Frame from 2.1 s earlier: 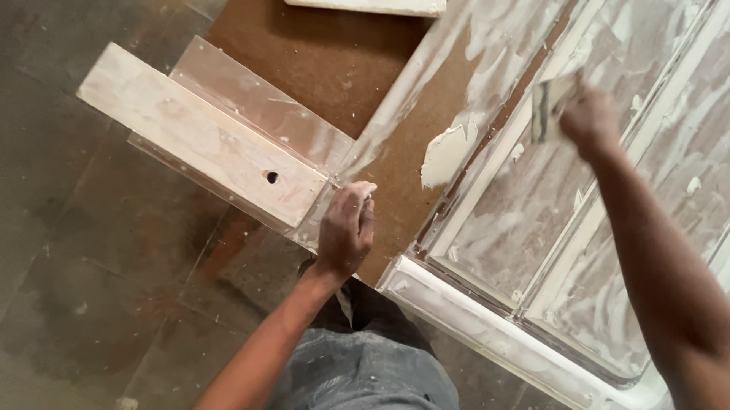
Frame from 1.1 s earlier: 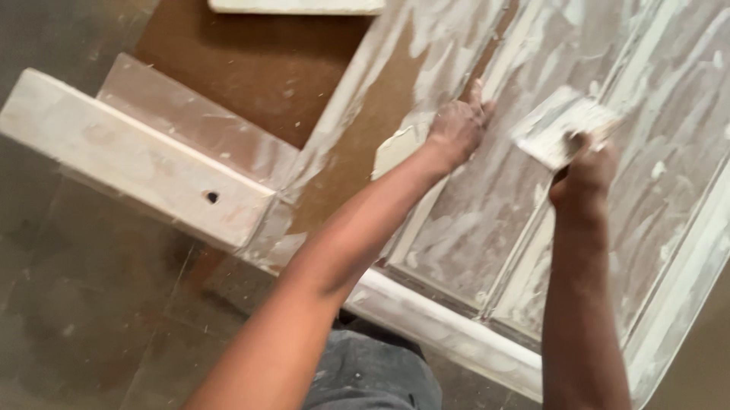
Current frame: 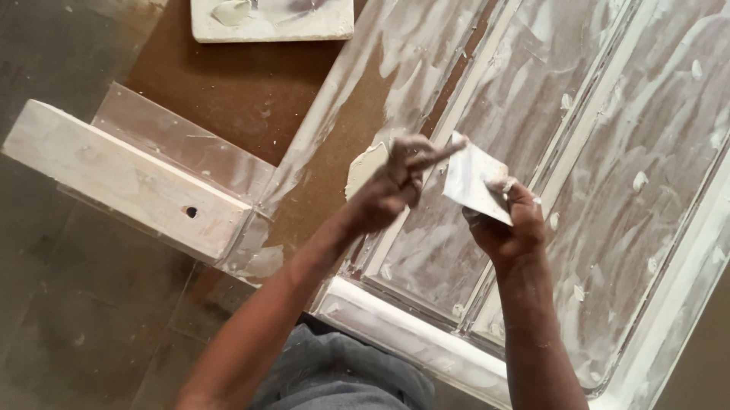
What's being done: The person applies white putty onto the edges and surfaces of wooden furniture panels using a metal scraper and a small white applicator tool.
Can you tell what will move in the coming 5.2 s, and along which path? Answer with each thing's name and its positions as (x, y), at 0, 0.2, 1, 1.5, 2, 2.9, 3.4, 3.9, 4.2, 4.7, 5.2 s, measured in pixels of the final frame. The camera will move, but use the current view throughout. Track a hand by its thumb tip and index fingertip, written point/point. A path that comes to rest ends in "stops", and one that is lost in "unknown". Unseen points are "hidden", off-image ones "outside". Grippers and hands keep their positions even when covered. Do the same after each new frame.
putty-covered metal scraper: (479, 182) (485, 180) (555, 222) (370, 168) (395, 160) (385, 218) (352, 236) (390, 229) (435, 201) (359, 208) (367, 182)
left hand: (407, 186)/(423, 161) (407, 192)/(417, 181) (440, 243)/(448, 241) (202, 207)/(204, 201) (238, 230)/(239, 220) (255, 271)/(264, 263) (302, 239)/(306, 228) (306, 229)/(304, 214) (345, 152)/(339, 135) (278, 229)/(279, 221) (265, 260)/(266, 246)
right hand: (499, 181)/(486, 170) (505, 181)/(485, 166) (578, 249)/(569, 227) (386, 179)/(363, 165) (397, 167)/(395, 166) (387, 250)/(391, 223) (346, 258)/(353, 240) (371, 266)/(380, 251) (426, 227)/(427, 212) (380, 217)/(351, 207) (382, 186)/(366, 181)

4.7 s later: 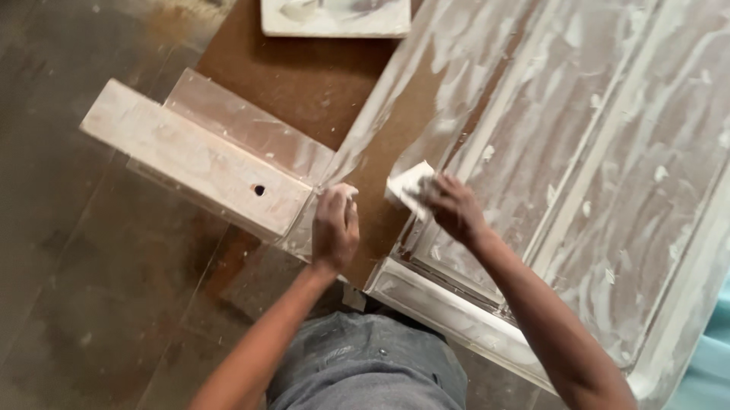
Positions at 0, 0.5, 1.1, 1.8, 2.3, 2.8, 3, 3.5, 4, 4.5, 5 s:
putty-covered metal scraper: (413, 188) (422, 164) (391, 198) (387, 183) (379, 222) (358, 255) (338, 261) (357, 264) (378, 247) (353, 252) (353, 272)
left hand: (351, 200)/(352, 193) (339, 228)/(342, 215) (323, 233)/(323, 220) (303, 234)/(305, 218) (254, 212)/(257, 202) (288, 225)/(293, 214) (304, 221)/(311, 212) (333, 191)/(350, 181) (331, 173)/(345, 166) (330, 179)/(344, 172) (312, 181)/(326, 174)
right hand: (432, 197)/(407, 186) (438, 167)/(420, 163) (411, 216)/(389, 203) (407, 191)/(392, 182) (377, 251)/(375, 243) (349, 270)/(361, 258) (315, 270)/(325, 259) (345, 277)/(361, 268) (364, 258)/(380, 250) (337, 269)/(339, 256) (338, 280)/(350, 273)

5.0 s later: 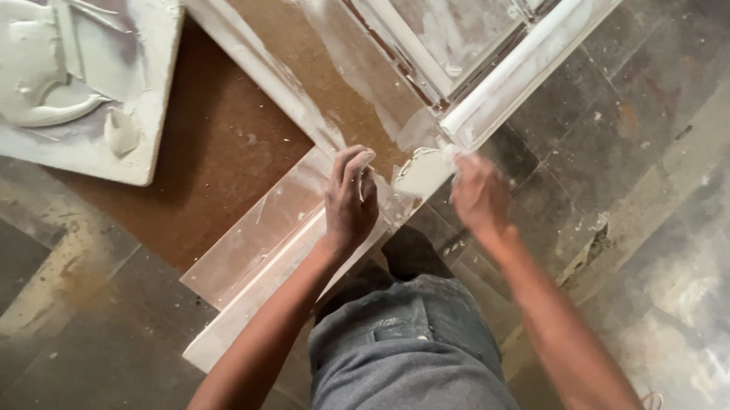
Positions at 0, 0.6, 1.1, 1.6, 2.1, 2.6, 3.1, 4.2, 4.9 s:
putty-covered metal scraper: (455, 158) (426, 217) (408, 130) (432, 158) (430, 227) (386, 170) (393, 123) (371, 160) (391, 177)
left hand: (367, 171)/(370, 153) (353, 168)/(353, 150) outside (328, 95)/(325, 78) (306, 132)/(306, 120) (287, 136)/(285, 122) (282, 141)/(277, 130) (262, 174)/(253, 162) (257, 180)/(246, 167)
right hand: (460, 176)/(454, 162) (442, 227)/(423, 210) (424, 161)/(411, 149) (451, 178)/(437, 165) (453, 231)/(419, 221) (406, 166)/(385, 165) (422, 126)/(402, 122) (380, 156)/(363, 165) (407, 162)/(386, 173)

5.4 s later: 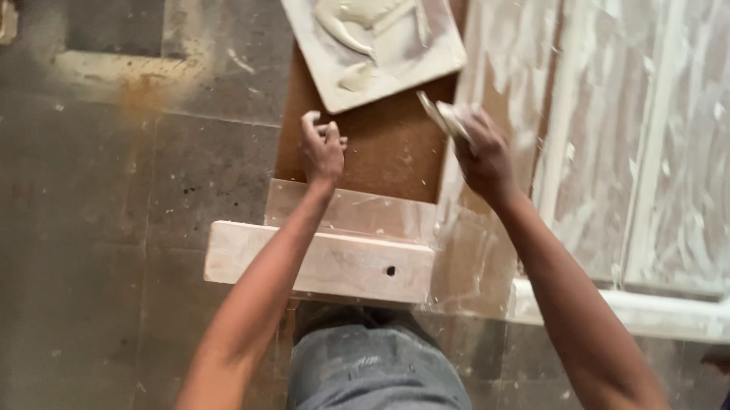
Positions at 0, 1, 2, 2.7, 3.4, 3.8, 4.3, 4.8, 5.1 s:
putty-covered metal scraper: (445, 118) (431, 18) (409, 62) (515, 168) (504, 222) (504, 81) (500, 50) (495, 214) (495, 241)
left hand: (331, 121)/(323, 114) (332, 106)/(325, 99) (332, 104)/(327, 96) (426, 146)/(431, 133) (435, 142)/(431, 139) (434, 147)/(430, 142) (437, 146)/(431, 137) stops
right hand: (457, 138)/(453, 124) (444, 2)/(428, 1) (431, 43)/(407, 55) (530, 166)/(504, 163) (520, 206)/(503, 203) (505, 91)/(498, 78) (527, 47)/(505, 46) (503, 206)/(490, 208) (515, 238)/(491, 229)

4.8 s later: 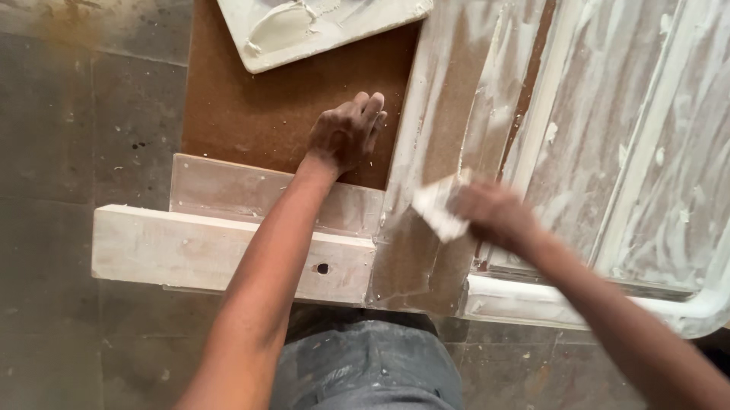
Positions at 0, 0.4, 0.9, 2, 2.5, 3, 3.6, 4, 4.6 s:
putty-covered metal scraper: (444, 206) (442, 236) hidden (438, 232) (436, 261) (475, 100) (398, 264) (416, 263) (455, 169)
right hand: (454, 198)/(439, 199) (465, 234)/(439, 222) (543, 15)/(533, 17) (463, 248)/(457, 240) (443, 260)/(450, 258) (491, 117)/(485, 114) (412, 269)/(394, 259) (419, 291)/(417, 274) (476, 175)/(459, 173)

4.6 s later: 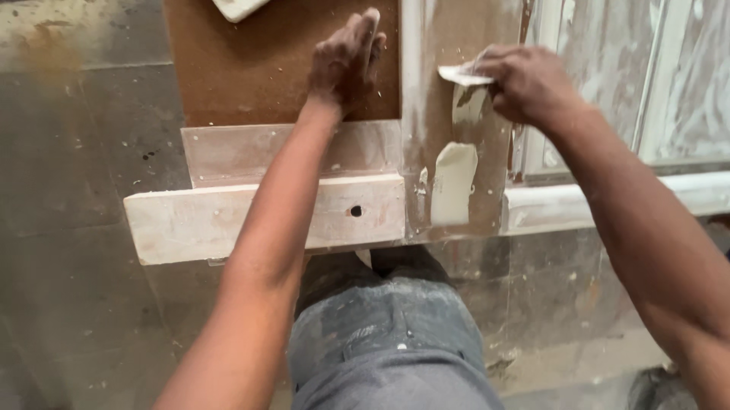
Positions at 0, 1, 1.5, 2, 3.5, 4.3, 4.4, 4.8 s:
putty-covered metal scraper: (468, 73) (436, 271) (483, 199) (450, 247) outside (502, 164) (515, 210) (460, 219)
left hand: (380, 33)/(373, 23) (374, 62)/(368, 44) (391, 144)/(393, 124) (377, 167)/(376, 146) (270, 68)/(264, 54) (261, 36)/(251, 25) (262, 35)/(251, 23) (260, 42)/(247, 23)
right hand: (492, 72)/(473, 77) (443, 286)/(434, 264) (487, 215)/(483, 197) (477, 247)/(448, 244) outside (510, 175)/(514, 146) (509, 219)/(519, 196) (465, 239)/(463, 234)

